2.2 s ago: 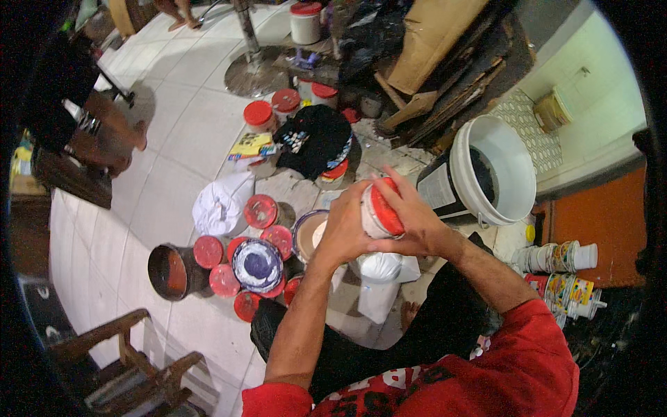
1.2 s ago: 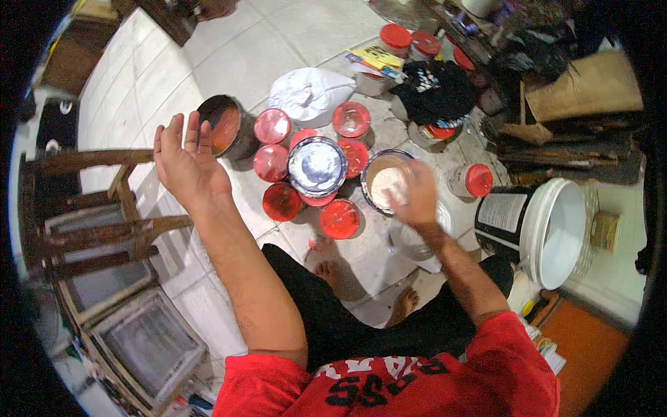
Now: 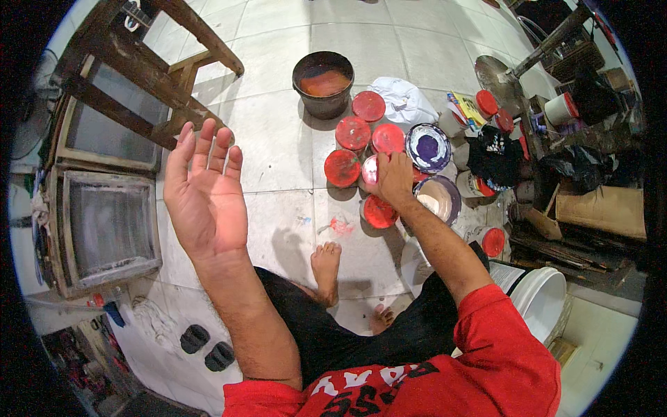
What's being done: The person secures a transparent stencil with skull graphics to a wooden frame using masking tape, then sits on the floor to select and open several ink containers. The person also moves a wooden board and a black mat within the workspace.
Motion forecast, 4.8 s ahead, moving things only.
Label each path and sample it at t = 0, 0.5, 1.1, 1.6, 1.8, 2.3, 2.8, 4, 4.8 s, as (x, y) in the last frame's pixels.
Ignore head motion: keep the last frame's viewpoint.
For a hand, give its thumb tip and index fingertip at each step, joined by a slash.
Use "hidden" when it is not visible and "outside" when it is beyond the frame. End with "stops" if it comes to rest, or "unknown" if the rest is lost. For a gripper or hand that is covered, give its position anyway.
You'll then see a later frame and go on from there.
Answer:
purple paint bucket lid: (428, 147) (428, 147) (428, 147) (428, 147) (428, 147) (428, 147) (428, 147) (428, 147) (478, 165)
pinkish-red jar lid: (373, 171) (389, 141) (370, 173) (377, 173) stops
dark-stained red jar lid: (342, 167) (342, 167) (342, 167) (353, 137) (352, 135) (342, 165) stops
left hand: (184, 134)/(193, 123) (176, 138)/(191, 123) (175, 149)/(187, 129) (170, 146)/(184, 129) unknown
right hand: (366, 184)/(383, 158) (385, 149)/(390, 144) (357, 188)/(369, 158) (347, 144)/(353, 131) (351, 153)/(365, 133) (361, 173)/(376, 157) (382, 217)/(401, 193) (490, 221)/(498, 218) (483, 183)/(486, 179)

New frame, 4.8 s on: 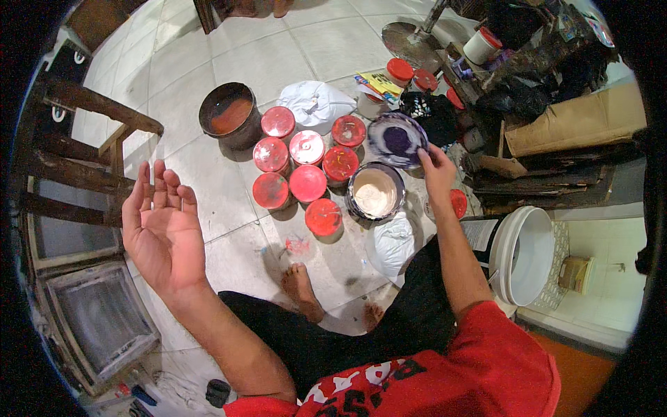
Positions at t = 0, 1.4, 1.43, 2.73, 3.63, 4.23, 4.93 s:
purple paint bucket lid: (397, 140) (371, 188) (371, 188) (376, 187) stops
glossy red jar lid: (306, 147) (306, 147) (306, 147) (302, 146) (329, 106) (335, 153) (343, 154)
left hand: (134, 189)/(147, 163) (125, 208)/(135, 183) (124, 208)/(135, 183) (125, 231)/(134, 203) (127, 221)/(134, 194) (125, 216)/(138, 189) (126, 232)/(135, 202)
right hand: (418, 152)/(421, 146) (367, 181)/(375, 168) (366, 175)/(375, 162) (299, 161)/(307, 126) (328, 84)/(326, 96) (330, 161)/(351, 130) (304, 160)/(314, 114)

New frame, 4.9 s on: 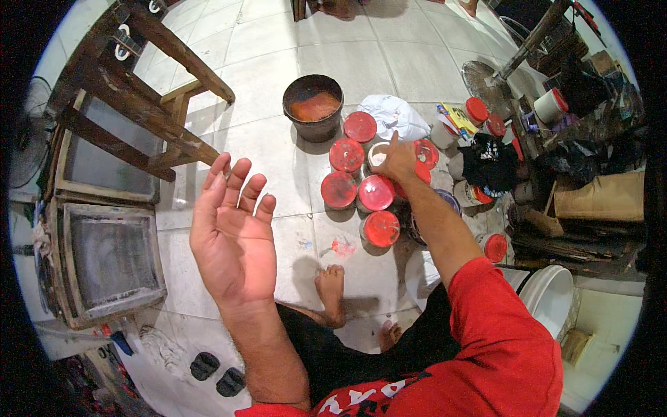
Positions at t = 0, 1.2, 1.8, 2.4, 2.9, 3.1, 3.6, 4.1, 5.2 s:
white jar of cream ink: (380, 157) (392, 206) (389, 205) stops
left hand: (210, 183)/(225, 156) (223, 166)/(236, 143) (229, 160)/(243, 140) (223, 165)/(239, 141) (223, 161)/(236, 138) (230, 155)/(244, 134) (235, 153)/(248, 133) (230, 157)/(244, 135) (233, 146)/(246, 129)
right hand: (373, 170)/(393, 129) (385, 232)/(418, 175) (371, 228)/(409, 193) (371, 224)/(397, 188) (388, 248)/(411, 219) (410, 248)/(423, 233) (427, 216)/(452, 195) (404, 201)/(430, 172) (406, 179)/(417, 169)

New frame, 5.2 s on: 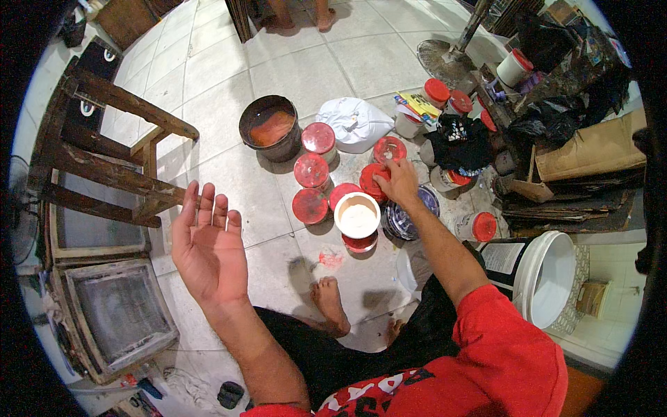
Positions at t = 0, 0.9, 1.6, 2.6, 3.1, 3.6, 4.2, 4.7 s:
glossy red jar lid: (375, 178) (375, 178) (375, 178) (448, 196) (442, 202) (431, 195) (431, 195) hidden
white jar of cream ink: (357, 216) (417, 208) (428, 206) (428, 206) (429, 208) (424, 203) (424, 203) hidden
left hand: (184, 204)/(194, 182) (214, 164)/(227, 145) (229, 147)/(240, 134) (220, 159)/(231, 144) (226, 154)/(238, 137) (286, 130)/(294, 125) (261, 332)/(256, 328) (131, 326)/(128, 324)
right hand: (377, 178)/(386, 166) (397, 228)/(426, 192) (369, 241)/(380, 219) (430, 211)/(445, 181) (421, 224)/(433, 189) (398, 213)/(415, 171) (404, 312)/(408, 266) (338, 249)/(348, 214)

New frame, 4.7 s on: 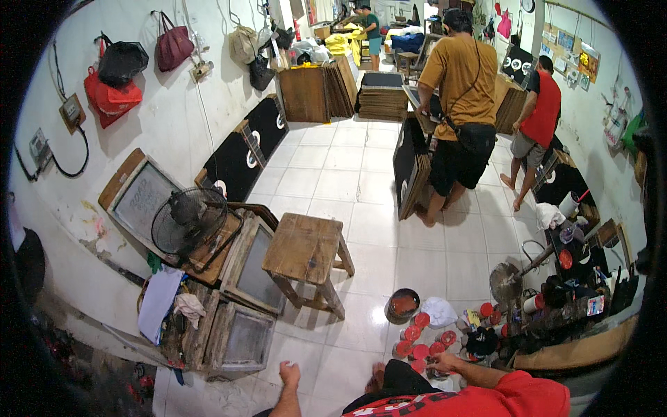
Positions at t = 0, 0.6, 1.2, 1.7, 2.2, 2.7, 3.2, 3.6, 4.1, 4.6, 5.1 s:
left hand: (295, 364)/(287, 361) (303, 252)/(289, 246) (282, 229)/(275, 236) (297, 182)/(297, 183) (305, 143)/(306, 147) (312, 101)/(312, 102) (334, 101)/(336, 102) (339, 98)/(342, 99) (350, 97)/(351, 101) (356, 91)/(357, 100) (355, 91)/(356, 100)
right hand: (425, 369)/(428, 360) (407, 260)/(406, 256) (389, 187)/(384, 189) (400, 171)/(399, 173) (362, 123)/(361, 125) (362, 101)/(364, 99) (365, 90)/(367, 86) (365, 90)/(365, 89) (380, 85)/(381, 86) (415, 97)/(413, 105) (413, 98)/(413, 105)

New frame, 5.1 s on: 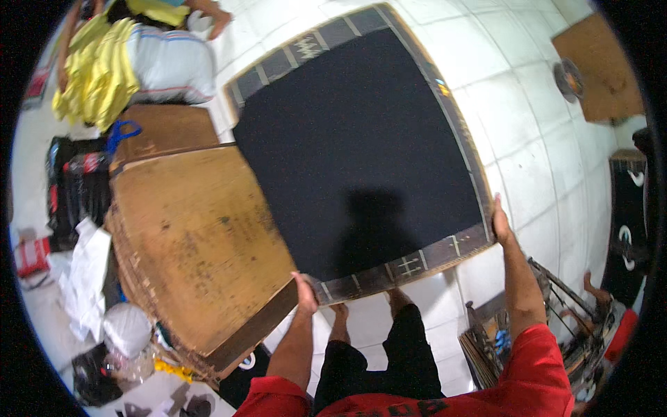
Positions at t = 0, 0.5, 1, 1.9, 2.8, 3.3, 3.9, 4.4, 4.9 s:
brown wooden board: (203, 245) (203, 245) (191, 226) (241, 215) (343, 213) (338, 181) (356, 155) (356, 153) (363, 153)
board with black fabric mat: (360, 162) (339, 161) (339, 161) (339, 161) (339, 161) (339, 161) hidden hidden hidden
left hand: (292, 271)/(312, 270) (221, 329)/(186, 327) (225, 343)/(207, 330) (268, 315)/(305, 309) (238, 286)/(259, 273) (221, 228)/(238, 225) (256, 191)/(253, 185) (273, 203)/(265, 199) (279, 208)/(272, 205)
right hand: (498, 195)/(489, 202) (323, 269)/(326, 255) (181, 295)/(196, 265) (152, 272)/(160, 251) (566, 259)/(568, 243) (475, 204)/(482, 201) (476, 209)/(485, 202) (481, 198)/(491, 187) (477, 204)/(491, 186)

